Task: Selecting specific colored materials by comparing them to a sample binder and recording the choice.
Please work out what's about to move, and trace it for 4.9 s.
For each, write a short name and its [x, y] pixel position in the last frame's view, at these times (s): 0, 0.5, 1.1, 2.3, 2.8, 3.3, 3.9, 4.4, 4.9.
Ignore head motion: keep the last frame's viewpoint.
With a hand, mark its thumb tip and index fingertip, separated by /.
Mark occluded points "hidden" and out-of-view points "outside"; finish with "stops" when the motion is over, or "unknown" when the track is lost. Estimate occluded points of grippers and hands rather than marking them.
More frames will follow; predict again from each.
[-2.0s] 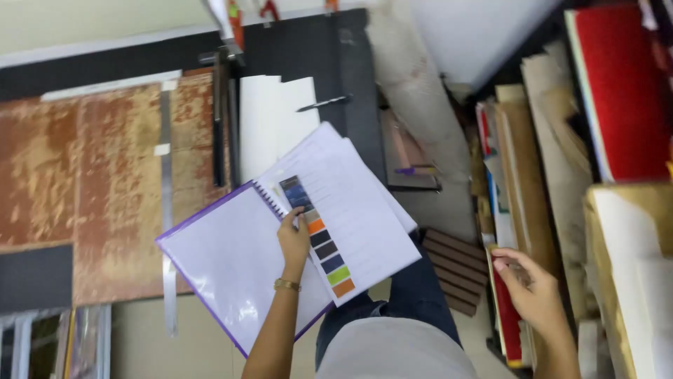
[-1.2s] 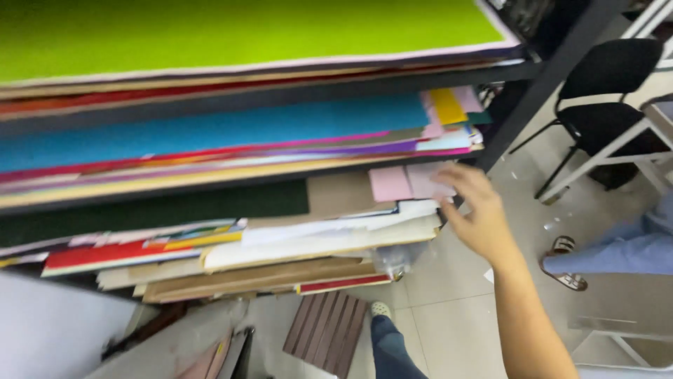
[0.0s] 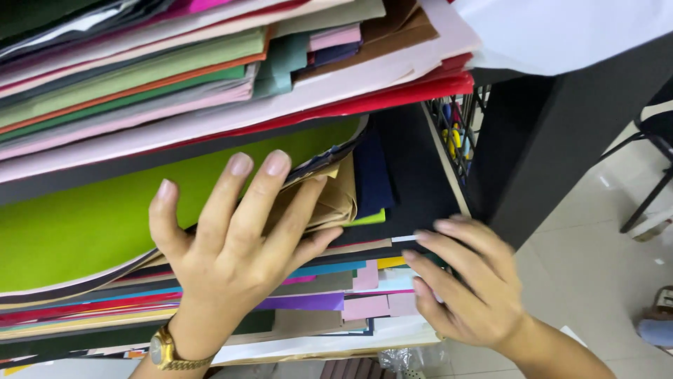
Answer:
stack of paper sheets with lime green top: [137, 216] [109, 227] [101, 227] [93, 234] [81, 239] [99, 248] [96, 246] [97, 248] [103, 237]
left hand: [346, 220]/[317, 171] [326, 192]/[355, 170] [329, 172]/[318, 192] [325, 201]/[319, 197] [358, 236]/[304, 187] [335, 220]/[297, 190] [355, 245]/[298, 180] [340, 236]/[278, 172] [356, 220]/[342, 215]
right hand: [421, 278]/[411, 255] [428, 253]/[419, 217] [379, 256]/[387, 214] [370, 258]/[390, 220] [357, 259]/[381, 196] [379, 256]/[396, 231] [371, 260]/[390, 211] [380, 257]/[396, 232] [381, 257]/[392, 231]

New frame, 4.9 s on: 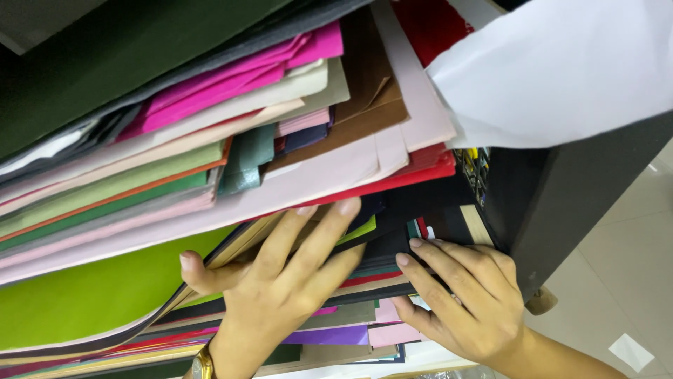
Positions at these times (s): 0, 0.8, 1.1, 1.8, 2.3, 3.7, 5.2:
stack of paper sheets with lime green top: [121, 288] [117, 291] [115, 293] [108, 295] [104, 294] [118, 296] [120, 293]
left hand: [365, 252]/[350, 248] [373, 278]/[321, 234] [361, 249]/[325, 256] [346, 252]/[325, 268] [347, 234]/[329, 255] [384, 263]/[345, 238] [349, 237]/[345, 251]

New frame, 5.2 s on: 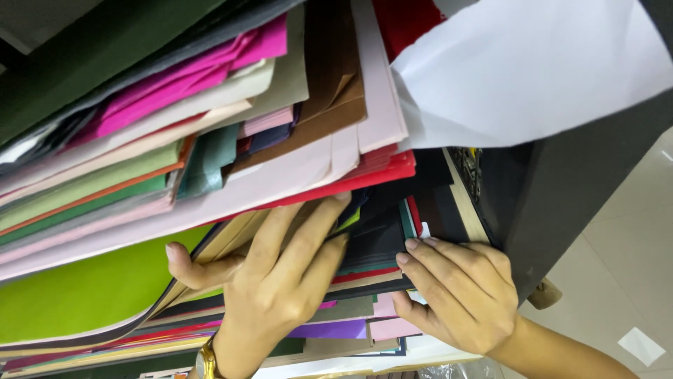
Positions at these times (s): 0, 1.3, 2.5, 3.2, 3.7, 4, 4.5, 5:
stack of paper sheets with lime green top: [116, 288] [118, 292] [110, 292] [110, 292] [112, 293] [107, 293] stops
left hand: [342, 233]/[339, 247] [373, 248]/[342, 235] [352, 235]/[351, 236] [353, 233]/[340, 256] [361, 230]/[350, 246] [362, 241]/[369, 241] [376, 250]/[354, 233] [351, 235]/[345, 247]
right hand: [393, 285]/[400, 259] [388, 291]/[402, 257] [393, 290]/[399, 261] [392, 290]/[399, 260] [393, 293]/[399, 260] [392, 295]/[399, 255] [388, 289]/[396, 245] [396, 289]/[406, 264]

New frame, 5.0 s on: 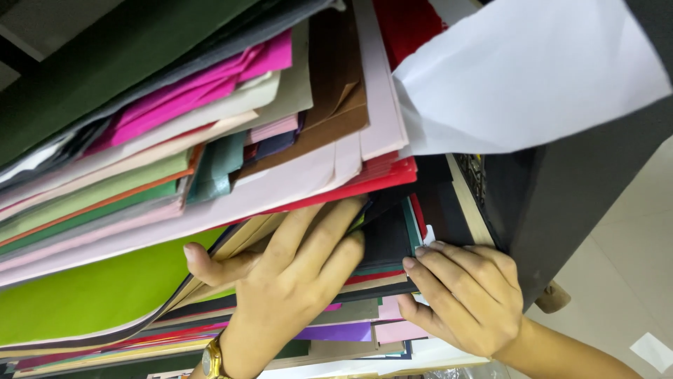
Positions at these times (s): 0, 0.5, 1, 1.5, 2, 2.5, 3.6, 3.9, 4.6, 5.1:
left hand: [354, 236]/[348, 248] [360, 250]/[355, 239] [378, 250]/[357, 233] [355, 257]/[332, 256] [398, 295]/[332, 243] [388, 270]/[345, 235] [365, 256]/[350, 259] [384, 258]/[362, 243] [349, 232]/[378, 227] [380, 277]/[349, 242]

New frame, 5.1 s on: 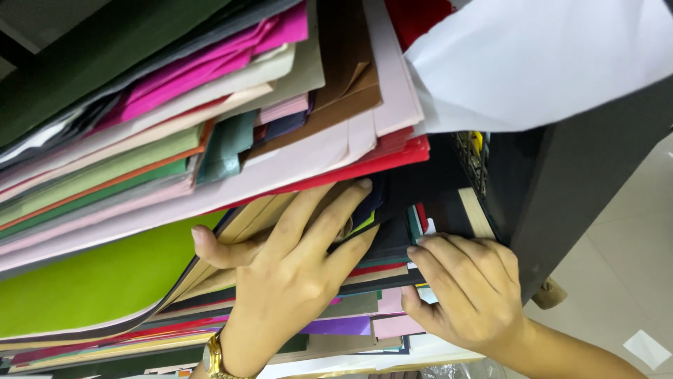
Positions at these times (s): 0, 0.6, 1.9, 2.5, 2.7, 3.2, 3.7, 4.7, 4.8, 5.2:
stack of paper sheets with lime green top: [121, 279] [118, 280] [119, 279] [116, 279] [120, 278] [120, 277] [122, 277] [101, 285] [103, 282] [122, 279]
left hand: [381, 269]/[350, 234] [395, 292]/[342, 220] [362, 237]/[362, 225] [343, 231]/[345, 247] [380, 248]/[354, 233] [386, 252]/[357, 234] [369, 236]/[353, 234] [350, 234]/[361, 210] [348, 227]/[366, 209] [342, 225]/[359, 230]
right hand: [407, 281]/[414, 252] [402, 282]/[397, 250] [399, 285]/[400, 246] [412, 291]/[404, 259] [411, 289]/[405, 260] [413, 289]/[405, 261] [406, 291]/[406, 257] [389, 287]/[392, 244] [402, 293]/[399, 253] [414, 296]/[405, 262]

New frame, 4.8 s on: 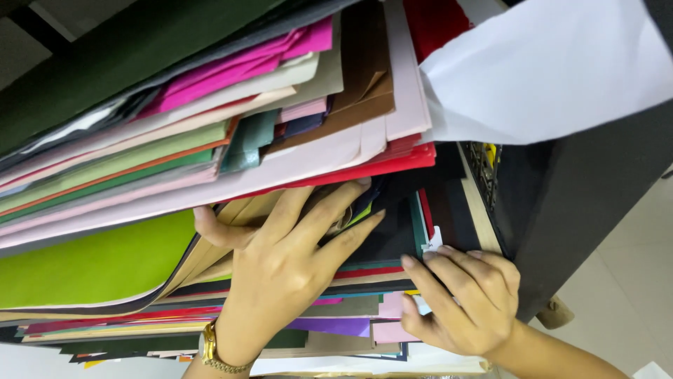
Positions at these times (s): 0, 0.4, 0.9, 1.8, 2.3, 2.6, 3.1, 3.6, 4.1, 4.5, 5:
stack of paper sheets with lime green top: [121, 261] [138, 260] [141, 258] [131, 262] [139, 260] stops
left hand: [355, 228]/[374, 211] [349, 225]/[366, 232] [361, 234]/[355, 241] [375, 263]/[348, 225] [356, 220]/[376, 224] [361, 222]/[395, 226] [364, 228]/[371, 239] [402, 262]/[366, 237] [374, 242]/[380, 227] [369, 219]/[364, 228] [373, 227]/[381, 241]
right hand: [404, 297]/[403, 257] [416, 300]/[409, 266] [415, 301]/[408, 266] [414, 289]/[409, 260] [423, 294]/[409, 269] [421, 295]/[408, 268] [421, 296]/[409, 267] [418, 295]/[411, 268] [409, 286]/[413, 256] [420, 295]/[416, 268] [424, 295]/[412, 272]

